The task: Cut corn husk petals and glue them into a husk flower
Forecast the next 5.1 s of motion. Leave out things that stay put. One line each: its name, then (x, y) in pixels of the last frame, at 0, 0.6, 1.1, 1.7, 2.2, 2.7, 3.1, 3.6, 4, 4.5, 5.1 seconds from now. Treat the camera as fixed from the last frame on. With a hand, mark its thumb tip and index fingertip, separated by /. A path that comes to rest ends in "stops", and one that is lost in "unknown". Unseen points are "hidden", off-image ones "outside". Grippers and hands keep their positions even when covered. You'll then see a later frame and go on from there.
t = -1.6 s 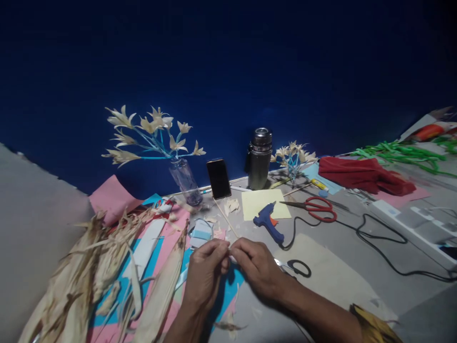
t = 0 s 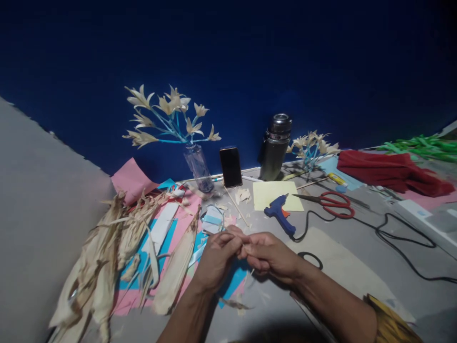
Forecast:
small folded corn husk strip: (241, 240) (240, 237) (236, 247) (249, 247) (248, 248) (250, 242) (251, 244) (257, 264) (254, 247) stops
left hand: (244, 240)/(246, 243) (243, 235)/(246, 236) (240, 234)/(230, 242) (242, 247)/(242, 258) (243, 238)/(237, 249) (258, 248)/(249, 252) (259, 247)/(256, 260) (257, 252)/(257, 257) (257, 249)/(255, 255) (252, 244)/(253, 251) (255, 247)/(254, 254)
right hand: (242, 247)/(241, 258) (244, 240)/(243, 255) (241, 254)/(238, 259) (252, 242)/(247, 247) (254, 237)/(254, 246) (248, 242)/(251, 242) (253, 237)/(251, 239) (289, 205)/(265, 210) (250, 238)/(250, 242) (259, 225)/(247, 217) (252, 236)/(253, 235)

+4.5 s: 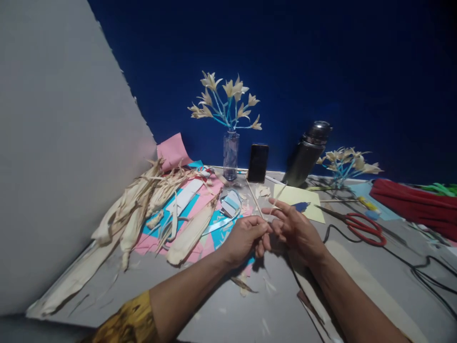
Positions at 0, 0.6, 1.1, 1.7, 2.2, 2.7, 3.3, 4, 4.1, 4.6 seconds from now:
small folded corn husk strip: (269, 227) (271, 229) (268, 226) (268, 224) (261, 235) (267, 226) (261, 225) (262, 222) (265, 221) (263, 226)
left hand: (271, 223)/(269, 233) (273, 228)/(269, 237) (272, 228)/(269, 238) (273, 229)/(270, 240) (267, 221)/(266, 230) (266, 227)/(265, 222) (261, 216)/(257, 219) (260, 213)/(257, 222) (265, 216)/(260, 221) (268, 224)/(260, 223)
right hand: (283, 207)/(269, 202) (273, 216)/(272, 219) (272, 215)/(274, 222) (274, 213)/(269, 219) (290, 203)/(279, 202) (279, 210)/(277, 217) (268, 223)/(264, 217) (274, 218)/(273, 222) (275, 216)/(274, 221) (265, 225)/(262, 227)

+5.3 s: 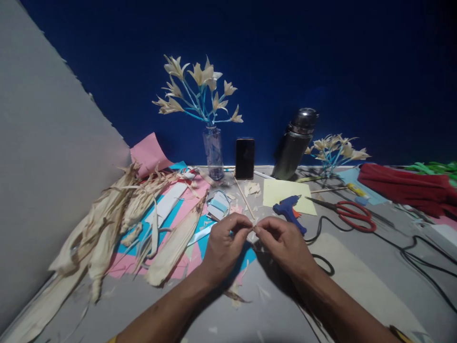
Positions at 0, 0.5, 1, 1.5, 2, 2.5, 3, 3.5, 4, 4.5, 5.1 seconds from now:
left hand: (247, 228)/(251, 231) (245, 228)/(252, 230) (249, 226)/(249, 230) (249, 230)/(253, 234) (255, 228)/(252, 232) (250, 220)/(245, 224) (257, 227)/(251, 231) (253, 225)/(246, 230) (256, 237)/(259, 212) (255, 233)/(257, 232) (248, 224)/(251, 228)
right hand: (258, 230)/(258, 239) (254, 232)/(257, 242) (255, 233)/(259, 240) (256, 232)/(254, 239) (256, 229)/(262, 238) (254, 230)/(257, 240) (254, 226)/(248, 230) (253, 234)/(249, 234) (256, 233)/(258, 239) (259, 232)/(260, 239) (260, 230)/(258, 234)

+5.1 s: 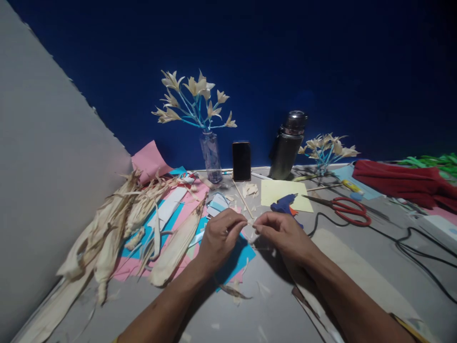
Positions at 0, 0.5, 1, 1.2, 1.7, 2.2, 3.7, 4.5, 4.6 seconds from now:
left hand: (244, 221)/(248, 226) (245, 224)/(244, 236) (247, 225)/(251, 218) (250, 229)/(254, 233) (237, 222)/(244, 209) (247, 230)/(250, 236) (252, 227)/(251, 226) (251, 224)/(246, 228) (249, 223)/(244, 227)
right hand: (256, 227)/(255, 231) (259, 228)/(255, 235) (260, 225)/(258, 232) (259, 229)/(257, 237) (266, 222)/(268, 232) (261, 227)/(261, 235) (255, 229)/(252, 238) (249, 229)/(249, 240) (247, 231)/(248, 241)

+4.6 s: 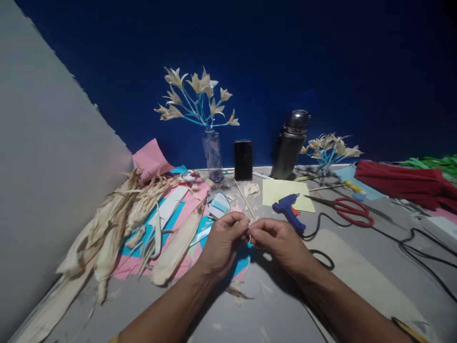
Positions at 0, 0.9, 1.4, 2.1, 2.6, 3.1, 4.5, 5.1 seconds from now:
small folded corn husk strip: (249, 232) (254, 233) (244, 222) (242, 216) (237, 221) (241, 224) (254, 234) (254, 230)
black-handled scissors: (321, 257) (321, 257) (311, 255) (303, 254) (323, 263) (263, 267) (294, 258) (307, 259)
left hand: (252, 221)/(246, 226) (256, 223)/(255, 224) (246, 212)/(241, 223) (244, 212)/(235, 217) (241, 210)/(235, 216) (239, 223)/(236, 225) (261, 236)/(250, 240) (262, 236)/(254, 237)
right hand: (249, 230)/(250, 240) (254, 225)/(257, 241) (259, 222)/(257, 224) (318, 267)/(321, 269) (319, 285)/(319, 270) (259, 279)/(271, 279) (304, 272)/(303, 266) (318, 275)/(321, 278)

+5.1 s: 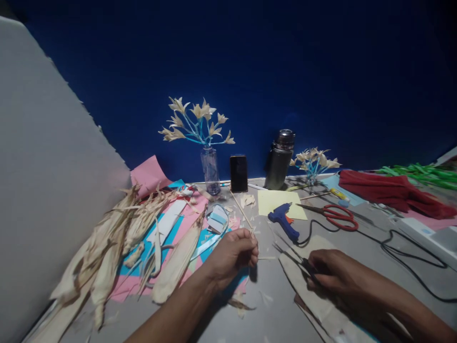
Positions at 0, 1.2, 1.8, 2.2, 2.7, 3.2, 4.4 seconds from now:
small folded corn husk strip: (253, 239) (255, 243) (258, 242) (260, 246) (256, 238) (259, 242) (258, 243)
left hand: (261, 244)/(253, 247) (255, 240)/(255, 247) (264, 249)/(258, 253) (267, 252)/(263, 257) (261, 241)/(257, 252) (263, 245)/(259, 252) (265, 249)/(259, 252)
right hand: (314, 281)/(317, 283) (255, 238)/(257, 242) (259, 238)/(261, 246) (257, 244)/(267, 253) (259, 239)/(257, 240) (259, 235)/(262, 242) (261, 240)/(262, 246)

